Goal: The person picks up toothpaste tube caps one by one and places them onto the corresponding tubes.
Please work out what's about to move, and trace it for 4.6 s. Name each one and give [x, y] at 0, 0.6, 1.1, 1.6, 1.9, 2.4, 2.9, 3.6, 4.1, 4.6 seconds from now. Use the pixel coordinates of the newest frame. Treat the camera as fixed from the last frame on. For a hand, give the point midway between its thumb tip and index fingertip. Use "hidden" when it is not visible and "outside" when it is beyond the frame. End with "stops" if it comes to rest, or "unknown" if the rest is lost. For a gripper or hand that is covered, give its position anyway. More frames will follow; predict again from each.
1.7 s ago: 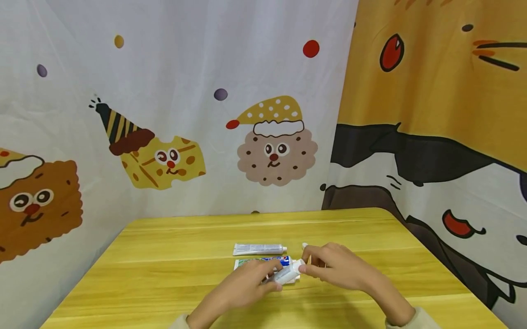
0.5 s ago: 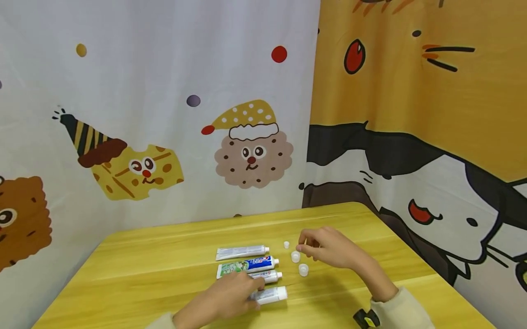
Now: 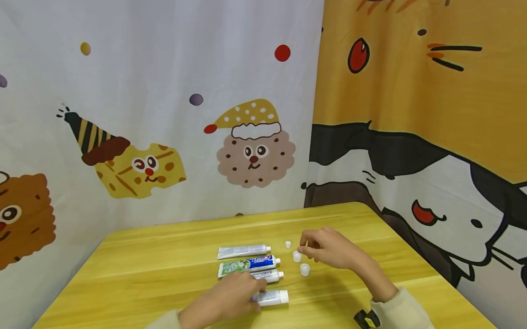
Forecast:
green and white toothpaste tube: [261, 277] [261, 277] [261, 277] [261, 277] [261, 277] [247, 279] [245, 279] [246, 280] [245, 280] [246, 276]
left hand: [264, 305] [260, 305] [262, 299] [254, 272] [250, 274] [250, 279] [247, 282] stops
right hand: [301, 253] [300, 255] [300, 256] [298, 254] [298, 259] [299, 264] [300, 272] [306, 274] [303, 272] [299, 265]

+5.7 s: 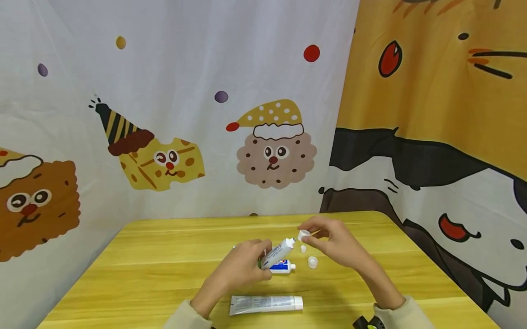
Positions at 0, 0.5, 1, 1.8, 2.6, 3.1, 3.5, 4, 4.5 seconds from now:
green and white toothpaste tube: [268, 260] [269, 261] [270, 262] [271, 264] [272, 268] stops
white toothpaste cap: [303, 235] [298, 242] [296, 244] [295, 247] [295, 250] [295, 252] stops
right hand: [301, 237] [297, 245] [297, 247] [294, 250] stops

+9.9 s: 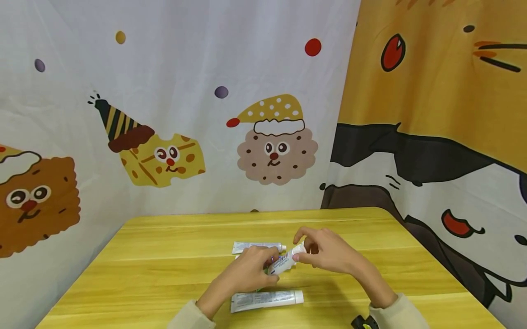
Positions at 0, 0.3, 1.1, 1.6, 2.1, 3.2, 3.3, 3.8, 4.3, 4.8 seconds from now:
right hand: [296, 254] [300, 255] [301, 254] [297, 257] [296, 260] [292, 263] [292, 263] [292, 263] [292, 263] [293, 267]

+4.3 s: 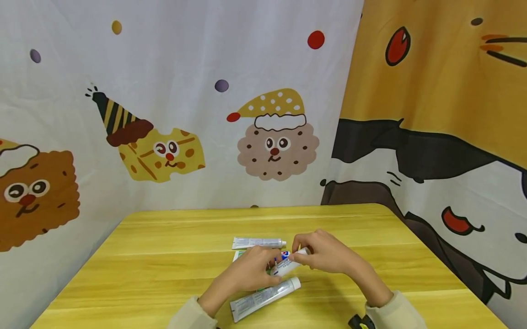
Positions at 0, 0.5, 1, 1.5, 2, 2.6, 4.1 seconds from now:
green and white toothpaste tube: [278, 271] [277, 272] [277, 271] [277, 270] [274, 263] [265, 271] [266, 288]
white toothpaste cap: [302, 253] [303, 256] [302, 255] [301, 253] [297, 252] [294, 259] [299, 288]
left hand: [282, 275] [282, 278] [282, 277] [283, 275] [280, 269] [265, 280] [271, 259]
right hand: [292, 260] [293, 264] [293, 264] [295, 256] [300, 252] [313, 238] [311, 255]

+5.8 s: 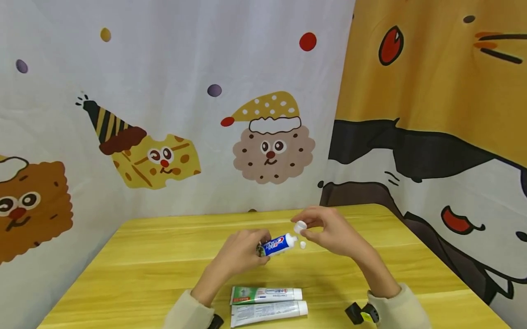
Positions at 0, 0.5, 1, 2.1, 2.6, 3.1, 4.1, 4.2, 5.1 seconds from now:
blue toothpaste tube: [268, 249] [269, 249] [270, 248] [267, 247] [269, 248] [276, 263] [272, 251] stops
white toothpaste cap: [300, 227] [295, 227] [295, 226] [297, 233] [298, 234] stops
left hand: [271, 254] [273, 254] [274, 254] [273, 252] [274, 254] [282, 267] [277, 257] stops
right hand: [296, 228] [293, 229] [294, 229] [297, 235] [296, 236] [297, 239] stops

